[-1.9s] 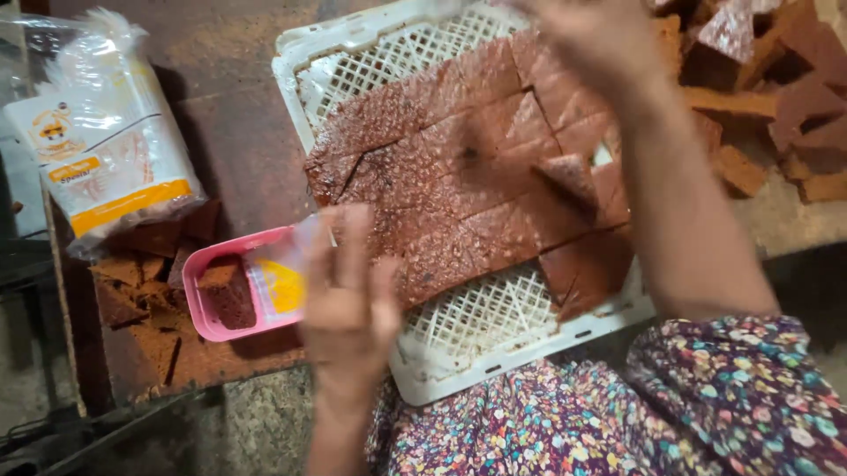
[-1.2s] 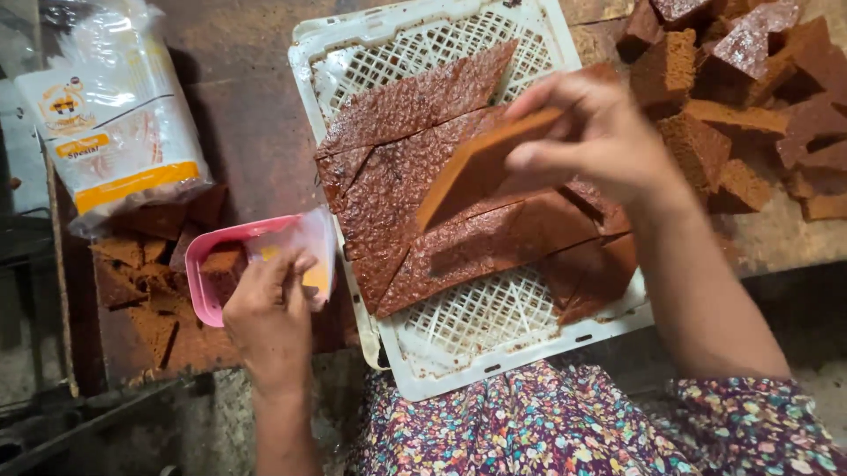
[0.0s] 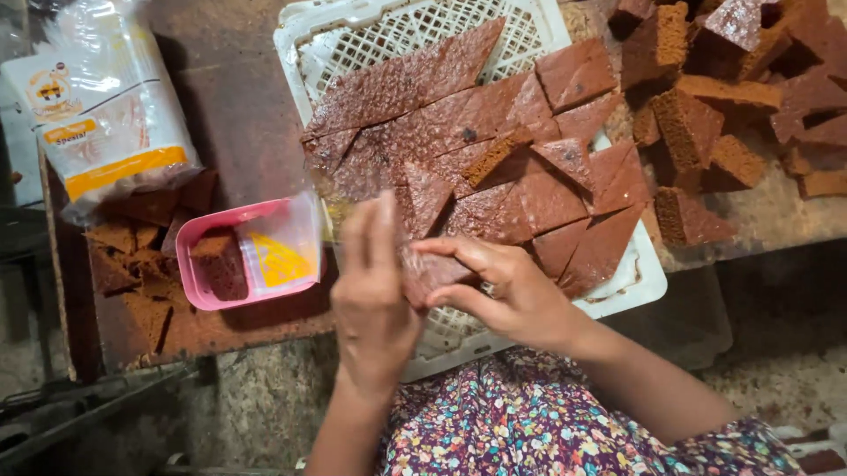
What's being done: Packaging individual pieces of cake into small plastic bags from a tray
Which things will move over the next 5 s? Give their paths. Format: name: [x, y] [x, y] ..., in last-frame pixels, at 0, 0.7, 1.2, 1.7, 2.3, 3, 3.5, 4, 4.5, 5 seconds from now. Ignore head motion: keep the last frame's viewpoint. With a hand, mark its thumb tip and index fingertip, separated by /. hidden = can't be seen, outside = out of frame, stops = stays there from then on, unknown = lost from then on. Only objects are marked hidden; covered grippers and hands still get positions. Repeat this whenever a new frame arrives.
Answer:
triangular cake piece: [426, 196] [427, 220] [415, 279] hidden hidden hidden hidden hidden hidden hidden
triangular cake piece: [495, 159] [495, 159] [495, 159] [495, 159] [491, 208] [483, 238] [452, 245] hidden hidden hidden
triangular cake piece: [566, 66] [566, 66] [566, 66] [566, 66] [566, 66] [566, 66] [566, 66] [566, 66] [495, 155] [494, 222]
triangular cake piece: [589, 83] [589, 83] [589, 83] [589, 83] [589, 83] [589, 83] [589, 83] [589, 83] [511, 210] [507, 213]
small clear plastic bag: hidden [286, 238] [342, 209] hidden hidden hidden hidden hidden hidden hidden
small clear plastic bag: hidden hidden hidden hidden [280, 243] [327, 197] [380, 208] hidden hidden hidden
small clear plastic bag: hidden hidden hidden hidden hidden hidden hidden hidden [291, 238] [305, 222]
left hand: [394, 268]/[392, 196] [299, 260]/[296, 244] [395, 268]/[377, 191] [307, 245]/[293, 189] [271, 237]/[250, 238] [362, 253]/[364, 210] [434, 255]/[431, 205] [311, 246]/[276, 199] [293, 262]/[293, 230] [358, 263]/[353, 210]
right hand: [435, 295]/[423, 246] [466, 204]/[412, 192] [437, 300]/[418, 245] [492, 49]/outside [528, 192]/[507, 158] [472, 247]/[468, 217] [447, 269]/[454, 228] [576, 42]/[572, 34] [516, 165]/[511, 133] [505, 232]/[499, 194]

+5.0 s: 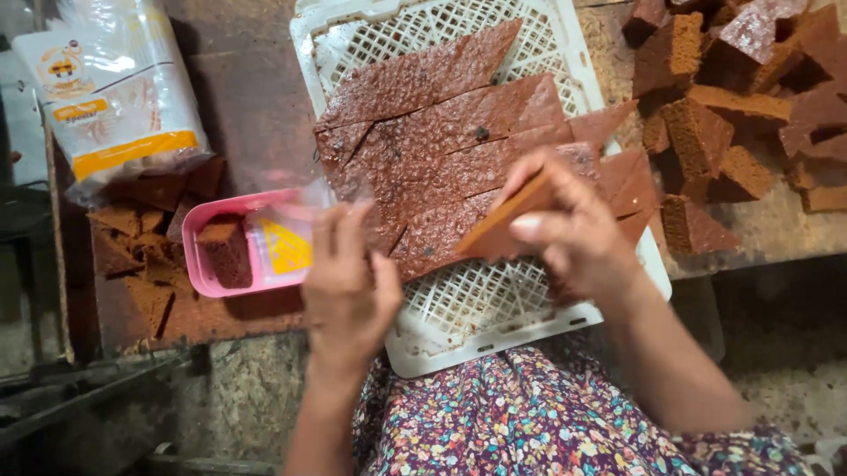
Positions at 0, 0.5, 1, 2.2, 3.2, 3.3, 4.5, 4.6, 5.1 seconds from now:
triangular cake piece: [510, 218] [459, 196] hidden hidden hidden hidden hidden hidden hidden
triangular cake piece: [598, 126] [598, 126] [598, 126] [598, 126] [457, 197] [478, 222] hidden hidden hidden
thin glazed cake triangle: [578, 161] [578, 161] [578, 161] [578, 161] [578, 161] [578, 161] [479, 183] [470, 179] [490, 193]
small clear plastic bag: [318, 212] [455, 201] hidden hidden hidden hidden hidden hidden hidden
small clear plastic bag: hidden hidden hidden [311, 219] [425, 184] [475, 227] hidden hidden hidden
left hand: [368, 255]/[367, 201] [492, 279]/[499, 236] [317, 253]/[307, 206] [306, 233]/[292, 183] [479, 270]/[484, 235] [510, 308]/[542, 273] [312, 238]/[304, 241] [316, 239]/[307, 241] [290, 261]/[313, 215]
right hand: [520, 229]/[515, 191] [471, 209]/[490, 190] [561, 217]/[544, 183] [597, 59]/[656, 85] [463, 250]/[487, 213] [483, 244]/[483, 207] [498, 193]/[501, 197] [489, 193]/[493, 198] [725, 236]/[750, 243]

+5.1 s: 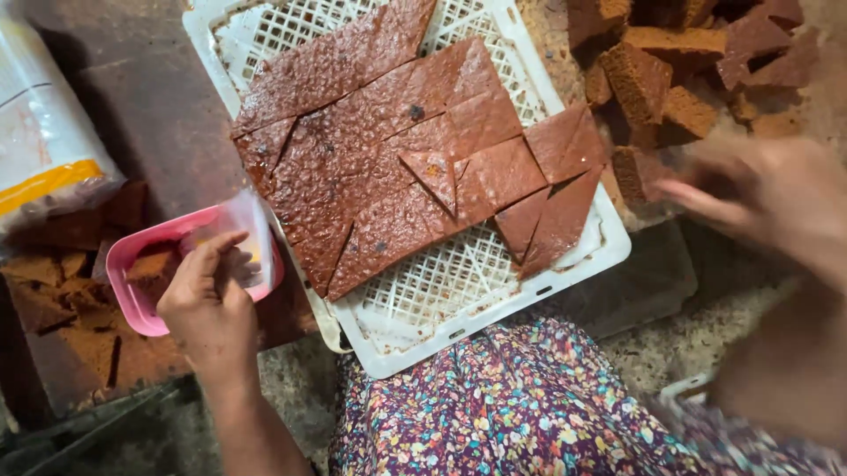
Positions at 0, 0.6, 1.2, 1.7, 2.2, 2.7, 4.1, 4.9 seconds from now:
pink plastic tub: [188, 267] [188, 267] [188, 267] [188, 267] [188, 267] [188, 267] [201, 307] [196, 290]
triangular cake piece: [578, 151] [572, 140] [434, 106] [465, 49] [502, 157] [375, 221] hidden hidden
triangular cake piece: [552, 135] [545, 144] [428, 127] [458, 119] [458, 119] [458, 119] [458, 119] [448, 125]
small clear plastic bag: hidden hidden [221, 242] [223, 250] [243, 215] [381, 227] hidden hidden
left hand: [224, 287]/[239, 234] [232, 255]/[233, 232] [242, 252]/[228, 257] [231, 261]/[222, 245] [292, 257]/[269, 202] [435, 282]/[433, 234] [170, 344]/[155, 328] [257, 260]/[251, 242]
right hand: [668, 185]/[693, 188] [552, 129]/[570, 104] [468, 110]/[445, 75] [456, 91]/[463, 52] [521, 174]/[525, 88] [414, 217]/[399, 193] [71, 261]/[86, 267] [456, 112]/[458, 98]

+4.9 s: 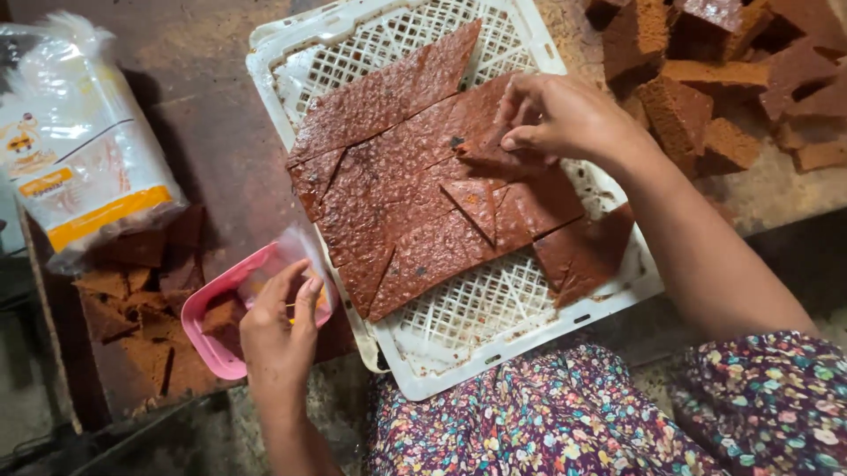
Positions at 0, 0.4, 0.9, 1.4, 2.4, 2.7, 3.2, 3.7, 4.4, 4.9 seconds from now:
thin glazed cake triangle: [474, 205] [474, 205] [474, 205] [471, 202] [465, 195] [467, 206] [444, 239] [463, 279] [459, 249] [432, 233]
thin unglazed cake triangle: hidden hidden hidden [428, 180] [445, 243] [445, 243] [448, 254] [443, 280] [461, 262] [431, 250]
small clear plastic bag: hidden hidden hidden [283, 281] [290, 278] [289, 282] [289, 280] [302, 267] [389, 243] [433, 226]
left hand: [313, 282]/[307, 264] [317, 292]/[302, 271] [300, 302]/[296, 307] [283, 295]/[287, 284] [298, 289]/[293, 282] [299, 288]/[291, 278] [301, 290]/[295, 277] [346, 298]/[339, 258] [441, 287]/[440, 225] [405, 300]/[451, 259]
right hand: [504, 145]/[506, 131] [232, 220]/[239, 218] [195, 222]/[215, 240] [453, 182]/[456, 187] [459, 223]/[478, 183] [469, 225]/[474, 195] [441, 250]/[446, 222] [463, 282]/[446, 250] [447, 275]/[451, 248] [462, 257]/[441, 242]

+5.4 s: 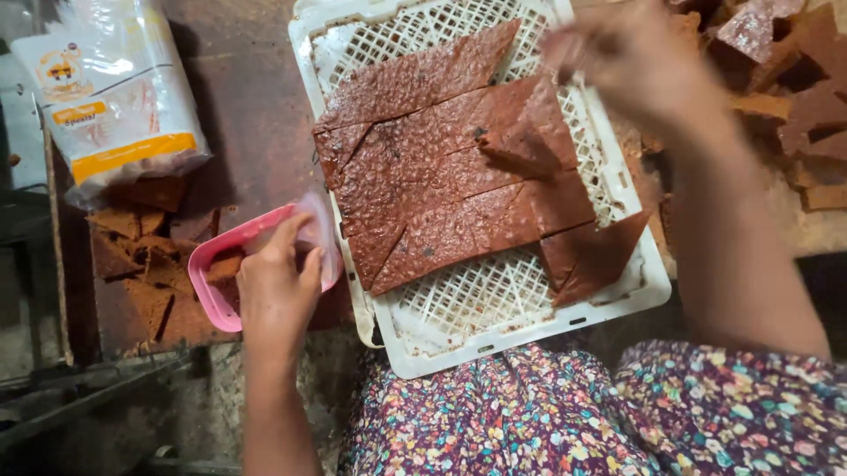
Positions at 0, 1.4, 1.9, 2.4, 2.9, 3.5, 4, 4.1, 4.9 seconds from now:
triangular cake piece: [521, 148] [455, 228] [417, 167] hidden hidden hidden hidden hidden hidden
triangular cake piece: [492, 46] [492, 46] [492, 46] [492, 46] [495, 82] [544, 201] [460, 251] [449, 240] hidden
triangular cake piece: hidden hidden hidden hidden [527, 102] [529, 71] [529, 71] [529, 71] [508, 113]
small clear plastic bag: [304, 231] [386, 187] [427, 163] hidden hidden hidden hidden hidden hidden
small clear plastic bag: hidden hidden hidden hidden [301, 239] [342, 194] [375, 188] [389, 193] hidden
left hand: [320, 251]/[306, 218] [429, 245]/[441, 188] [469, 232]/[493, 195] [310, 241]/[298, 201] [303, 262]/[304, 224] [379, 252]/[384, 192] [420, 264]/[415, 182] [443, 251]/[446, 183] [320, 243]/[293, 251]
right hand: [546, 106]/[532, 86] [457, 242]/[455, 197] [456, 248]/[441, 219] outside [531, 127]/[539, 81] [534, 219]/[557, 161] [471, 280]/[470, 241] [461, 268]/[461, 235] [494, 140]/[512, 106]

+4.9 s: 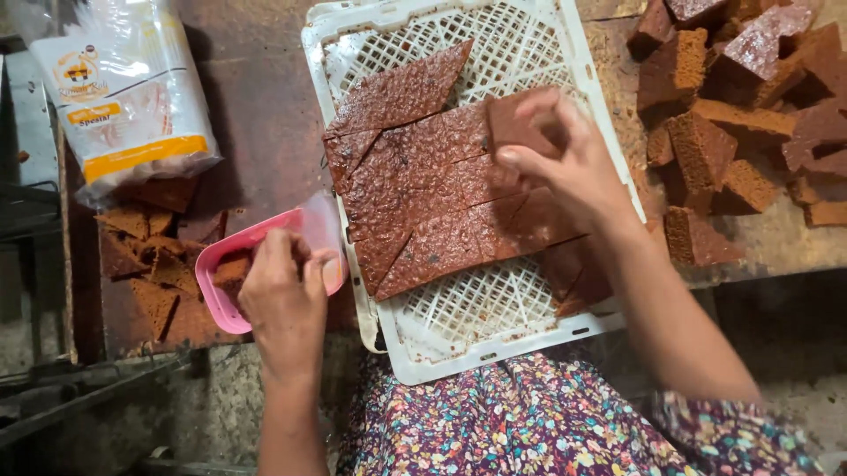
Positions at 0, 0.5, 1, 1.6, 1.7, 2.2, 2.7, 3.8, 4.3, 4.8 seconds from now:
triangular cake piece: [519, 126] [474, 239] hidden hidden hidden hidden hidden hidden hidden hidden
triangular cake piece: [613, 261] [613, 261] [613, 261] [613, 261] [613, 261] [612, 233] [526, 269] hidden hidden hidden
triangular cake piece: [572, 264] [572, 264] [572, 264] [572, 264] [572, 264] [572, 264] hidden [502, 294] [482, 247] [500, 268]
small clear plastic bag: [307, 238] [398, 196] hidden hidden hidden hidden hidden hidden hidden hidden
small clear plastic bag: hidden hidden hidden [325, 247] [327, 246] [332, 235] [483, 230] hidden hidden hidden
small clear plastic bag: hidden hidden hidden hidden hidden hidden [313, 270] [391, 236] [427, 281] [395, 178]
left hand: [328, 248]/[301, 255] [451, 261]/[464, 222] [301, 265]/[290, 205] [317, 246]/[328, 233] [314, 252]/[324, 229] [358, 267]/[347, 235] [515, 314]/[547, 279] [438, 272]/[448, 225] [499, 292]/[514, 276] [401, 244]/[418, 227]
right hand: [504, 151]/[522, 118] [462, 265]/[468, 210] [483, 130]/[486, 126] [662, 288]/[684, 304] [628, 281]/[640, 288] [593, 224]/[593, 181] [488, 264]/[504, 213] [522, 320]/[492, 265] [488, 221]/[495, 206] [500, 288]/[498, 255]

